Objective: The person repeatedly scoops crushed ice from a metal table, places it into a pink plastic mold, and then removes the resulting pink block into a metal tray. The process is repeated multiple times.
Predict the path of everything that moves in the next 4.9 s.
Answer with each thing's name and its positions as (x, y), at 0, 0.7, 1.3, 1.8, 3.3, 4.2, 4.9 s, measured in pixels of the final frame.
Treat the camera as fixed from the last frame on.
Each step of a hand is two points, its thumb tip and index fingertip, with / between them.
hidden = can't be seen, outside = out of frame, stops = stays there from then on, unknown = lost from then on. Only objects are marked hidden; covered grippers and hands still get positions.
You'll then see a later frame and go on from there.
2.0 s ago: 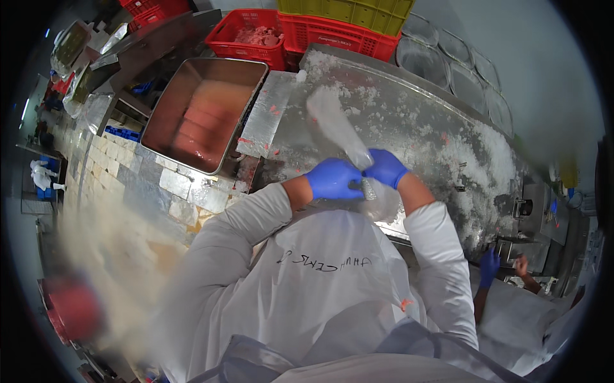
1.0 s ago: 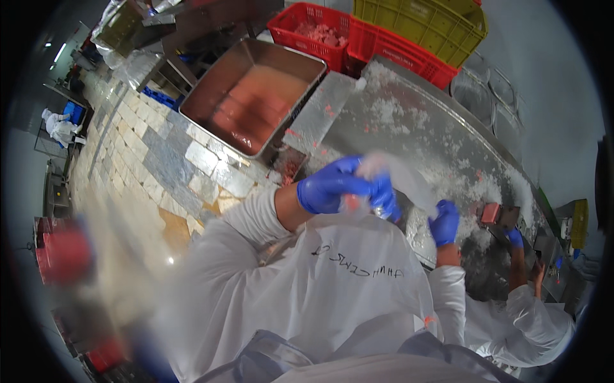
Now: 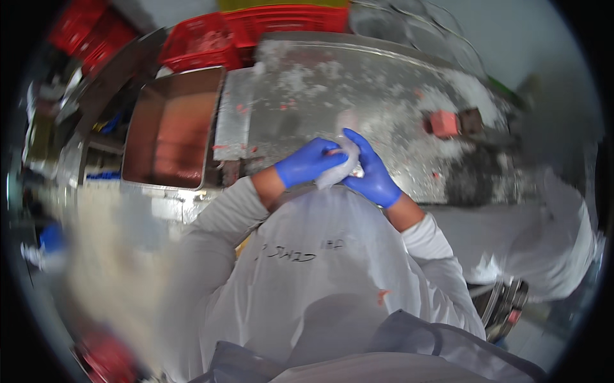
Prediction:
clear plastic sleeve: (341, 164) (431, 140) hidden hidden hidden hidden hidden
long pink block: (444, 124) (444, 124) (444, 124) (436, 121) (307, 127) (287, 136) (179, 134)
clear plastic sleeve: hidden (431, 122) (431, 122) (430, 126) (306, 130) (290, 137) (241, 106)
left hand: (348, 162)/(346, 160) (394, 158)/(393, 146) (411, 113)/(400, 107) (439, 123)/(426, 123) (297, 144)/(299, 117) (283, 132)/(289, 118) (275, 103)/(275, 96)
right hand: (340, 178)/(344, 136) (430, 154)/(444, 133) (427, 138)/(418, 144) (438, 137)/(430, 135) (397, 140)/(394, 141) (368, 173)/(372, 173) (332, 144)/(332, 135)

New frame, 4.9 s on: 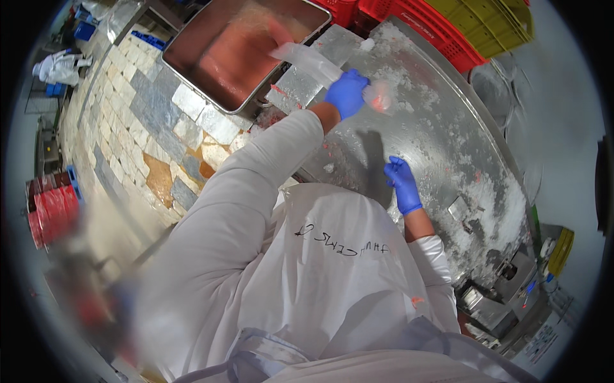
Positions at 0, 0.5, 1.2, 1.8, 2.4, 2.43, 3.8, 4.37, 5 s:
clear plastic sleeve: (329, 73) (449, 137) (412, 211) (375, 205) (415, 203) (414, 203) hidden hidden hidden
long pink block: hidden hidden hidden (479, 246) (479, 246) (479, 246) (479, 246) (492, 209) (484, 209)
left hand: (362, 93)/(367, 86) (428, 114)/(423, 72) (349, 218)/(345, 216) (345, 196)/(320, 201) (400, 194)/(386, 206) (398, 203)/(392, 206) (472, 179)/(474, 168) (462, 190)/(463, 178) (442, 205)/(438, 200)
right hand: (385, 169)/(389, 159) (442, 168)/(456, 154) (470, 208)/(470, 202) (435, 212)/(446, 203) (374, 221)/(411, 184) (378, 218)/(409, 186) (440, 219)/(448, 214) (456, 218)/(458, 213) (456, 215)/(454, 205)

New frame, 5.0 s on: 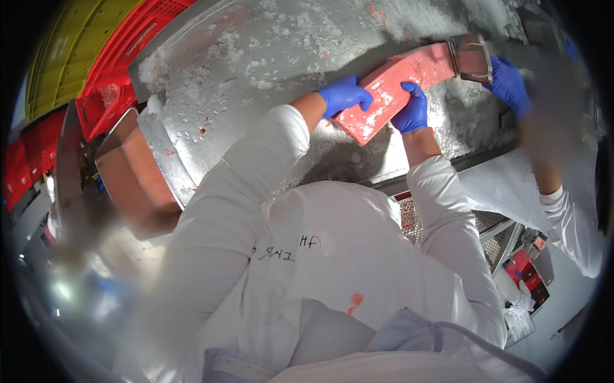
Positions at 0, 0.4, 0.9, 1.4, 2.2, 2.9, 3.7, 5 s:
long pink block: (393, 88) (319, 102) (203, 170) (162, 192) (164, 191) (159, 201) (154, 191) (154, 191)
clear plastic sleeve: (393, 88) (316, 104) (194, 179) (154, 205) (154, 227) (156, 265) (179, 381) (205, 306)
left hand: (367, 105)/(366, 95) (237, 155)/(246, 136) (284, 129)/(282, 117) (174, 177)/(170, 181) (169, 181)/(167, 183) (173, 191)/(174, 189) (213, 352)/(212, 339) (213, 319)/(211, 320)
right hand: (403, 85)/(391, 75) (297, 141)/(293, 134) (327, 143)/(318, 119) (309, 122)/(310, 91) (337, 182)/(327, 165) (375, 192)/(367, 181) (244, 213)/(220, 194) (305, 175)/(295, 156)

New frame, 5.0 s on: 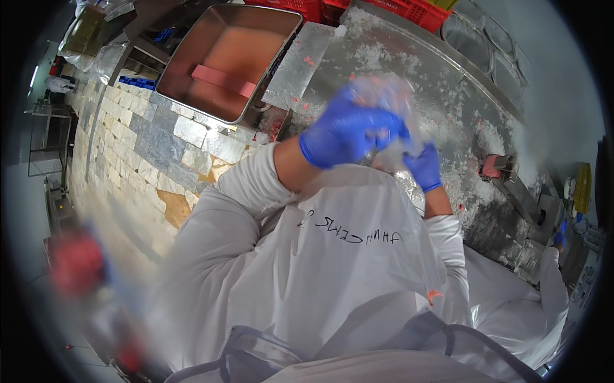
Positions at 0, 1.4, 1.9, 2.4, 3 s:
clear plastic sleeve: (391, 117) (430, 170) (485, 73) hidden hidden
long pink block: (491, 167) (491, 167) (491, 167) (484, 156) (478, 165)
left hand: (393, 128)/(403, 123) (419, 168)/(427, 156) (483, 74)/(481, 74) (487, 161)/(481, 152) (485, 166)/(476, 167)
right hand: (405, 157)/(409, 143) (430, 187)/(426, 176) (471, 169)/(466, 165) (486, 185)/(479, 180) (482, 171)/(476, 160)

